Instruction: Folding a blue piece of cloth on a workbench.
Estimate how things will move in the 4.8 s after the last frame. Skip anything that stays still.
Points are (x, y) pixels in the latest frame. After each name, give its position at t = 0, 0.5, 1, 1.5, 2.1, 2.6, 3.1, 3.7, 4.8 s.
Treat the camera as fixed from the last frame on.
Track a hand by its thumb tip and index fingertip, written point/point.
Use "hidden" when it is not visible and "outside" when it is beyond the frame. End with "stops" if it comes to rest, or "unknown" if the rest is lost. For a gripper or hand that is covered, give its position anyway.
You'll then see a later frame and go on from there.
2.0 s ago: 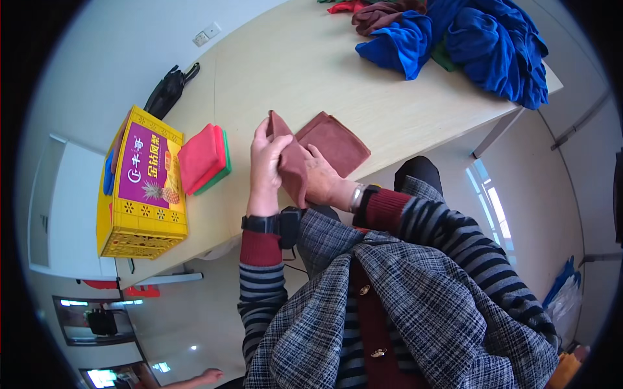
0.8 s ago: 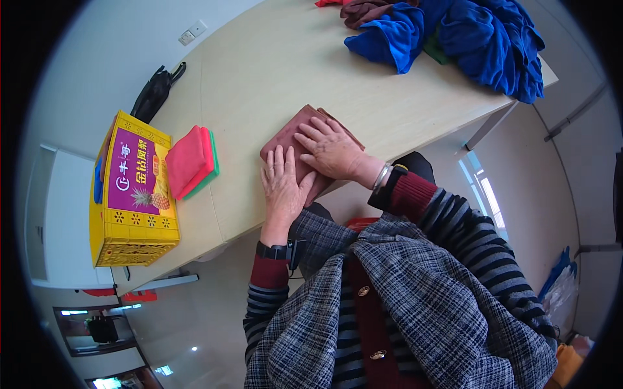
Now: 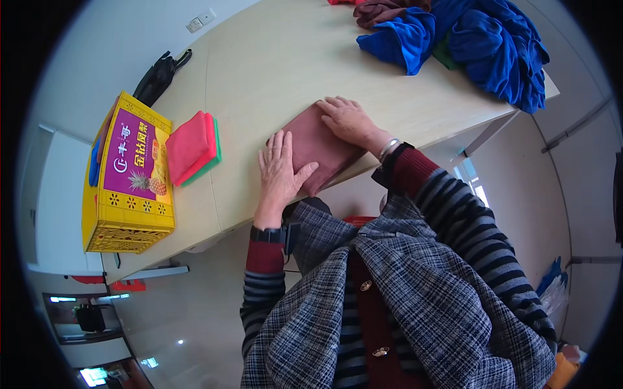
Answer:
left hand: (314, 164)/(287, 133) (307, 156)/(306, 153) (290, 155)/(290, 156) (246, 256)/(244, 260) (290, 158)/(276, 137) (327, 177)/(289, 138) (329, 192)/(286, 143) (325, 180)/(282, 140) (324, 183)/(282, 146)
right hand: (324, 120)/(320, 104) (323, 142)/(316, 122) (318, 145)/(313, 125) (322, 143)/(316, 124) (298, 140)/(292, 119) (303, 135)/(299, 119) (311, 132)/(306, 113) (301, 152)/(293, 129) (312, 151)/(305, 130)

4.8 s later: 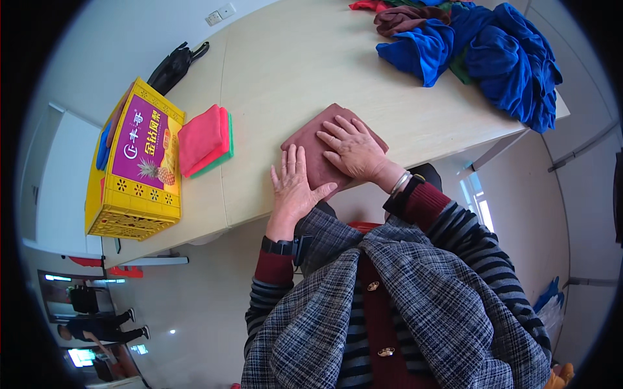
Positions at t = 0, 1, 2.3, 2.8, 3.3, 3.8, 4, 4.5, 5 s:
left hand: (335, 188)/(297, 147) (331, 172)/(304, 157) (329, 153)/(303, 133) (344, 139)/(321, 120) (337, 141)/(311, 124) (329, 148)/(304, 133) (328, 145)/(306, 131) (335, 148)/(317, 127) (332, 148)/(314, 128)
right hand: (327, 155)/(321, 134) (347, 156)/(347, 134) (335, 144)/(348, 115) (332, 141)/(333, 117) (335, 136)/(336, 113) (340, 135)/(341, 112) (340, 136)/(341, 110) (332, 147)/(327, 125) (329, 148)/(326, 126)

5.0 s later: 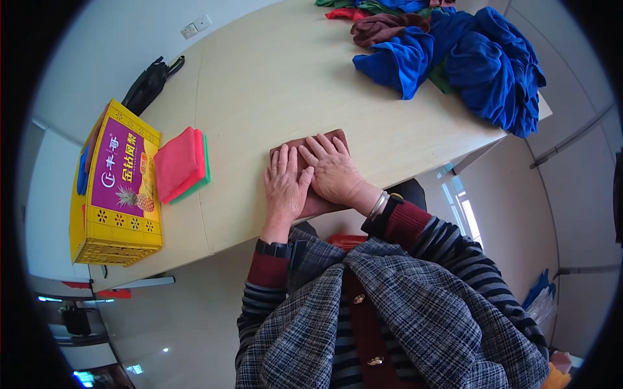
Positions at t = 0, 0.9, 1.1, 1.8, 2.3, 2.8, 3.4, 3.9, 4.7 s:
brown cloth: (311, 175) (311, 175) (311, 175) (311, 175) (296, 195) (197, 233) (174, 152) (168, 154) (168, 154)
blue cloth: (397, 61) (397, 61) (397, 61) (397, 61) (397, 61) (397, 61) (397, 61) (401, 61) (345, 132)
right hand: (307, 170)/(303, 146) (309, 165)/(307, 143) (309, 166)/(307, 143) (308, 186)/(303, 161) (307, 168)/(311, 143) (324, 177)/(322, 155) (327, 181)/(325, 162) (410, 64)/(420, 59) (266, 177)/(264, 171)

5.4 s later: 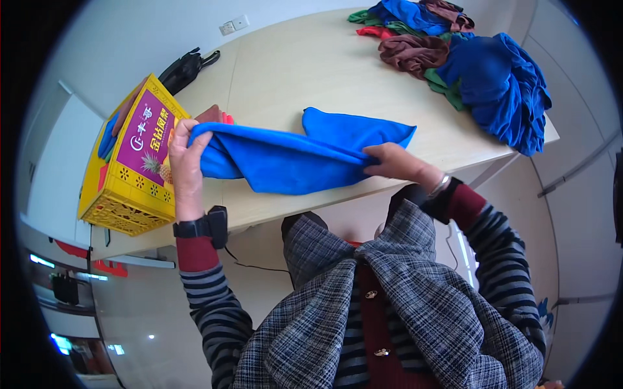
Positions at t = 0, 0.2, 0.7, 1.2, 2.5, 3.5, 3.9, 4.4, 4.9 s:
blue cloth: (297, 156) (287, 147) (311, 73) (342, 107) (331, 163) (327, 164) (325, 172) (324, 155) (314, 108)
left hand: (207, 130)/(202, 130) (183, 119)/(178, 119) (170, 72)/(164, 72) (201, 165)/(202, 163) (245, 180)/(250, 175) (319, 166)/(318, 156) (310, 158)/(304, 151) (338, 226)/(328, 223) (193, 153)/(182, 149)
right hand: (367, 171)/(362, 157) (408, 140)/(406, 132) (472, 26)/(473, 22) (479, 127)/(478, 123) (404, 143)/(398, 139) (329, 170)/(309, 153) (322, 163)/(308, 156) (312, 92)/(304, 86) outside

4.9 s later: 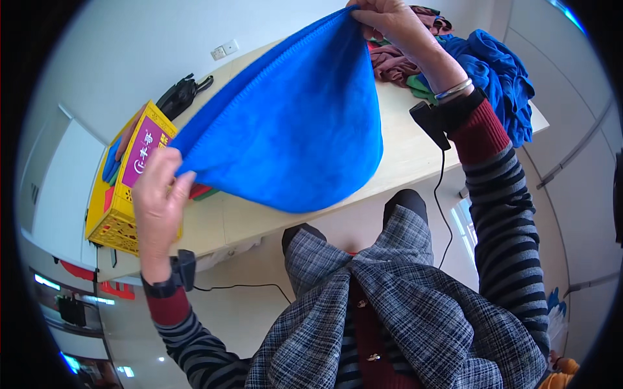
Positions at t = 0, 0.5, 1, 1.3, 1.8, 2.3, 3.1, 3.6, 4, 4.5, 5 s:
blue cloth: (292, 126) (297, 129) (303, 116) (310, 119) (322, 72) (329, 154) (304, 160) (309, 170) stops
left hand: (193, 172)/(184, 168) (172, 140)/(168, 136) (175, 126)/(172, 119) (196, 109)/(189, 107) (232, 82)/(230, 79) (266, 190)/(276, 174) (272, 218)/(273, 210) (266, 230)/(268, 222) (267, 237)/(268, 231) (267, 237)/(268, 232) (252, 155)/(249, 149)
right hand: (350, 15)/(345, 13) (364, 23)/(358, 21) (359, 26)/(352, 23) (360, 34)/(355, 28) (405, 54)/(402, 46) (340, 205)/(338, 201) (377, 164)/(373, 159) (389, 173)/(387, 171) (384, 165)/(383, 165) (388, 172)/(387, 170) (339, 175)/(334, 151)

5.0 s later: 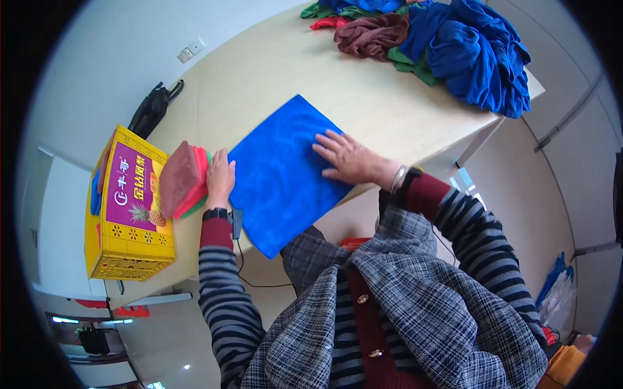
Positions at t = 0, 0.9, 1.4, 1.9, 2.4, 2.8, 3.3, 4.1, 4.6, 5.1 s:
left hand: (232, 161)/(228, 155) (309, 123)/(306, 104) (310, 133)/(300, 113) (272, 133)/(260, 118) (249, 151)/(234, 141) (286, 215)/(273, 186) (249, 242)/(249, 231) (230, 201)/(231, 197) (230, 185)/(231, 185) (236, 202)/(226, 197)
right hand: (326, 171)/(317, 145) (332, 201)/(324, 172) (330, 199)/(324, 172) (329, 197)/(323, 172) (333, 196)/(326, 171) (335, 193)/(328, 168) (353, 200)/(336, 175) (330, 126)/(330, 122) (314, 116)/(317, 111) (328, 128)/(333, 122)

